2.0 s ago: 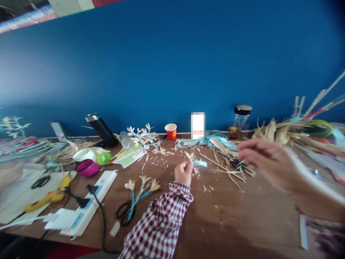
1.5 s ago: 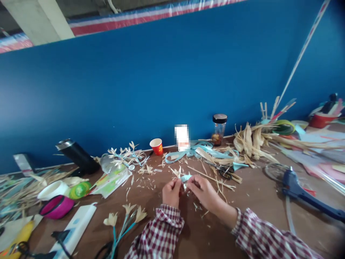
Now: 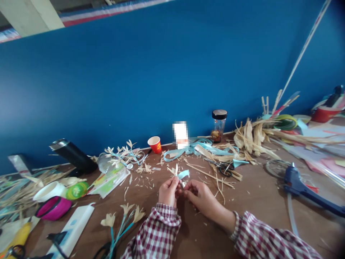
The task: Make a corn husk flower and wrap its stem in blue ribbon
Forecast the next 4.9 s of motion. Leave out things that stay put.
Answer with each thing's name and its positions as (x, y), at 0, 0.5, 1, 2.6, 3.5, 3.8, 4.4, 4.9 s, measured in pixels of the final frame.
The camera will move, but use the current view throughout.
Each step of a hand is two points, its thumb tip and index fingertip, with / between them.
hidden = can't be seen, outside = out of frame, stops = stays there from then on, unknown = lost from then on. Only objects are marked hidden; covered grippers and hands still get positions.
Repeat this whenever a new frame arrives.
corn husk flower with blue ribbon: (177, 174) (177, 173) (174, 172) (188, 177) (184, 176) (185, 177) (185, 177) (182, 178)
blue hot glue gun: (295, 183) (295, 183) (295, 183) (295, 183) (295, 183) (295, 183) (296, 182) (273, 176)
left hand: (181, 175)/(180, 179) (179, 175)/(178, 177) (176, 175)/(176, 177) (189, 182)/(189, 182) (186, 180)/(185, 181) (186, 182)/(185, 181) (186, 182)/(183, 179) (184, 179)/(181, 180)
right hand: (186, 192)/(185, 193) (186, 192)/(186, 193) (190, 189)/(188, 189) (192, 180)/(194, 185) (215, 167)/(215, 169) (267, 199)/(262, 193) (324, 198)/(313, 188) (282, 189)/(270, 188)

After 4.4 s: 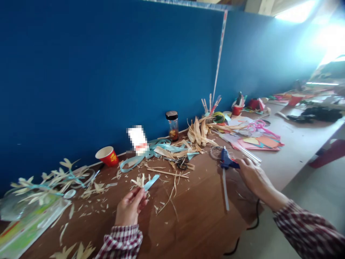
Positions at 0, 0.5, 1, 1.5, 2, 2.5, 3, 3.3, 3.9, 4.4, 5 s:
corn husk flower with blue ribbon: (144, 184) (141, 186) (140, 184) (142, 185) (142, 195) (136, 219) stops
blue hot glue gun: (227, 160) (210, 160) (169, 182) (168, 182) (170, 184) (170, 191) (167, 204) (163, 210) (159, 211) stops
left hand: (146, 189)/(142, 186) (143, 187)/(140, 188) (141, 186)/(141, 188) (142, 187)/(142, 187) (142, 198)/(142, 198) (135, 230)/(137, 230) (140, 244)/(141, 233) stops
right hand: (240, 167)/(235, 161) (214, 169)/(208, 171) (171, 186)/(172, 195) (170, 184)/(170, 198) (169, 190)/(171, 197) (171, 199)/(175, 208) (167, 215)/(169, 224) (163, 220)/(170, 234) (162, 214)/(171, 233) (160, 218)/(170, 233) (161, 217)/(169, 229)

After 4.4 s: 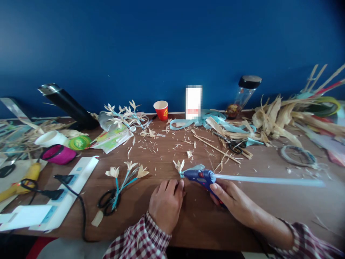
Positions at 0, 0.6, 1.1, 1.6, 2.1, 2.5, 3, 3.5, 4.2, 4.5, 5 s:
right hand: (210, 184)/(215, 200) (211, 183)/(215, 196) (211, 187)/(210, 195) (213, 186)/(209, 192) (215, 186)/(211, 190) (213, 184)/(209, 186) (211, 182)/(206, 184) (212, 182)/(208, 188) stops

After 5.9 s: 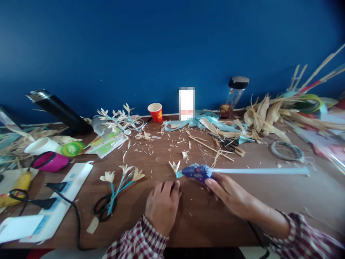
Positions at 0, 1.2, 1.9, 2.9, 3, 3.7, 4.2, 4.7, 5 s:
blue hot glue gun: (201, 173) (204, 175) (201, 175) (213, 176) (228, 173) (280, 156) stops
left hand: (177, 191)/(178, 182) (177, 191)/(179, 182) (177, 191)/(179, 183) (178, 190)/(178, 182) (178, 190)/(179, 182) (177, 190)/(179, 182) (178, 192)/(180, 185) (175, 167)/(173, 170) (177, 166)/(175, 171)
right hand: (207, 179)/(202, 180) (209, 182)/(207, 188) (207, 182)/(204, 190) (220, 183)/(216, 189) (235, 181)/(228, 178) (278, 161)/(293, 149) (187, 168)/(186, 171) stops

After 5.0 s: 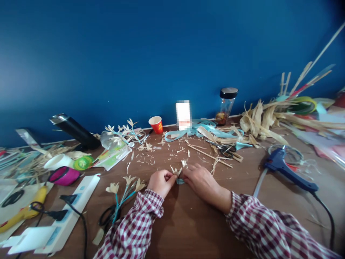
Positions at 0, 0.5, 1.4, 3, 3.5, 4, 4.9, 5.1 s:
corn husk flower with blue ribbon: (177, 176) (180, 167) (171, 160) (172, 163) (171, 162) (168, 160) stops
thin wire stem: (212, 189) (212, 189) (212, 189) (212, 189) (204, 179) (178, 172) (178, 175) (178, 177)
left hand: (176, 175)/(175, 180) (179, 166)/(176, 172) (174, 164)/(170, 165) (176, 165)/(173, 165) (173, 164)/(172, 164) (170, 161)/(168, 162) stops
right hand: (185, 177)/(185, 178) (190, 175)/(187, 172) (191, 162)/(191, 165) (218, 158)/(217, 160) (208, 162)/(205, 161) (187, 185)/(188, 191) (188, 189)/(186, 194) (187, 190)/(186, 197)

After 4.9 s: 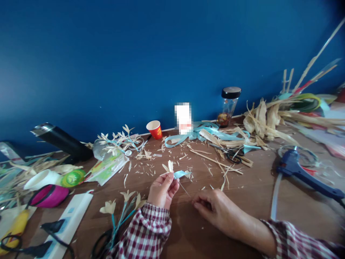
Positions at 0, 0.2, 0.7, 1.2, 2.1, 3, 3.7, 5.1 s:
corn husk flower with blue ribbon: (171, 170) (172, 171) (169, 170) (170, 170) (171, 169) (177, 173) (179, 175) (176, 177)
left hand: (175, 173)/(171, 174) (175, 173)/(171, 174) (169, 174)/(169, 171) (171, 174)/(171, 173) (174, 174)/(171, 173) (179, 177)/(175, 176) (180, 178)/(178, 178) (181, 179)/(177, 180)
right hand: (198, 205)/(195, 212) (197, 206)/(195, 215) (196, 201)/(197, 208) (198, 203)/(196, 209) (196, 206)/(194, 210) (190, 174)/(184, 181) (188, 176)/(182, 183) (187, 180)/(181, 187)

